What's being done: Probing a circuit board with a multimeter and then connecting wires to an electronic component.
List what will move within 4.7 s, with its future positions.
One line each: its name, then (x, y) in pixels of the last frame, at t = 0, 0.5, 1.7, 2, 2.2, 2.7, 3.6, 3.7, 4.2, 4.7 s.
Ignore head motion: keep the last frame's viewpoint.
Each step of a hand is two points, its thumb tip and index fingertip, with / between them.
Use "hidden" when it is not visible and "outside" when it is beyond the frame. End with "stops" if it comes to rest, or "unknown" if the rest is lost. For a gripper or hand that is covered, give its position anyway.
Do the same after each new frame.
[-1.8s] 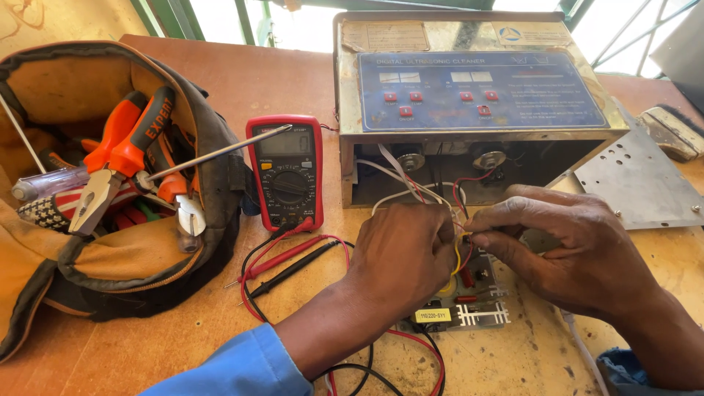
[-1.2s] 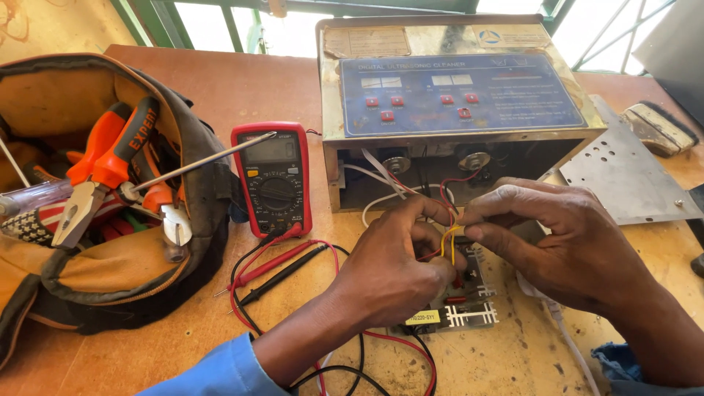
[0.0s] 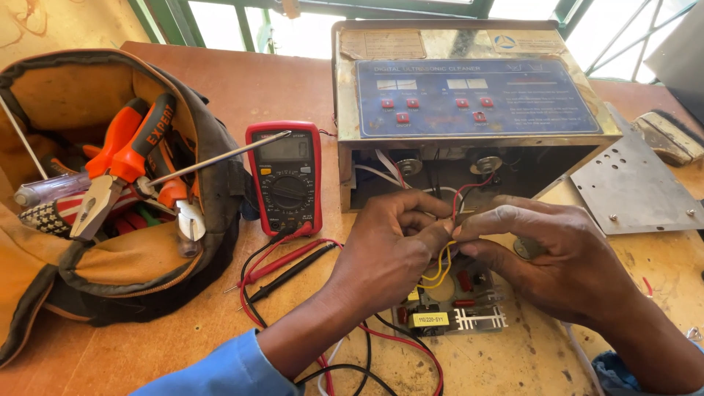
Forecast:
yellow wires with white connector: (445, 255) (449, 241) (441, 271) (452, 243) (448, 247) (447, 249) (444, 249) (442, 250) (444, 259) (443, 249)
left hand: (450, 223)/(456, 218) (449, 223)/(460, 217) (475, 235)/(478, 236) (457, 225)/(465, 220) (452, 231)/(451, 235) (446, 232)/(453, 239) (450, 229)/(444, 254) (449, 234)/(441, 253) (442, 248)/(431, 265) (438, 238)/(430, 256)
right hand: (466, 251)/(458, 235) (469, 245)/(471, 213) (470, 244)/(468, 228) (468, 247)/(471, 215) (471, 244)/(472, 219) (469, 249)/(470, 224) (466, 244)/(462, 226) (463, 248)/(458, 230) (456, 258)/(451, 251) (456, 256)/(455, 238)

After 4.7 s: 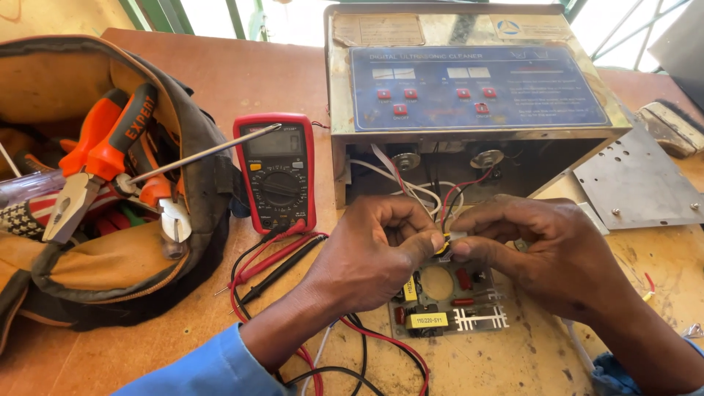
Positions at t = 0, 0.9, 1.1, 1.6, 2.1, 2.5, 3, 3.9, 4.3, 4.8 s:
yellow wires with white connector: (443, 246) (446, 242) (449, 234) (444, 234) (443, 232) (439, 234) (432, 235) (420, 247) (433, 233) (432, 233)
left hand: (438, 235)/(430, 254) (441, 229)/(437, 250) (448, 236)/(447, 251) (451, 248)/(446, 253) (443, 239)/(436, 257) (434, 239)/(424, 257) (435, 236)/(435, 238) (422, 248)/(423, 229) (433, 247)/(432, 238) (434, 236)/(444, 246)
right hand: (456, 253)/(455, 234) (459, 244)/(455, 227) (462, 240)/(458, 222) (460, 244)/(454, 234) (461, 245)/(456, 239) (457, 248)/(451, 232) (453, 257)/(465, 220) (454, 257)/(455, 248) (452, 244)/(455, 223) (451, 252)/(459, 226)

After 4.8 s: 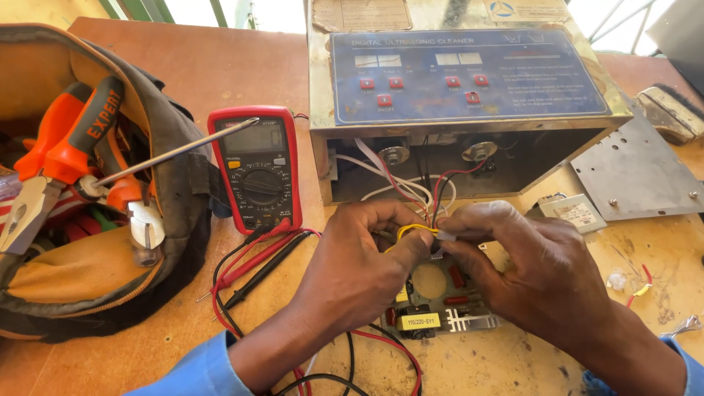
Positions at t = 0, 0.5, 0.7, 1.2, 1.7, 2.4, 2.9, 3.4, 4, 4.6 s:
yellow wires with white connector: (424, 229) (419, 236) (417, 240) (420, 242) (415, 244) (438, 231) (435, 226) (440, 222) (432, 232) (423, 243)
left hand: (426, 233)/(436, 243) (429, 240)/(422, 256) (422, 247)/(419, 262) (427, 252)/(422, 262) (430, 258)/(414, 263) (453, 241)/(448, 257) (428, 204)/(431, 217) (425, 221)/(461, 193) (428, 224)/(430, 220) (422, 221)/(454, 216)
right hand: (444, 249)/(452, 221) (450, 256)/(458, 243) (451, 255)/(452, 251) (450, 261)/(456, 252) (452, 261)/(453, 258) (457, 248)/(460, 228) (465, 225)/(453, 209) (464, 227)/(488, 198) (257, 234)/(261, 218) (138, 254)/(120, 238)

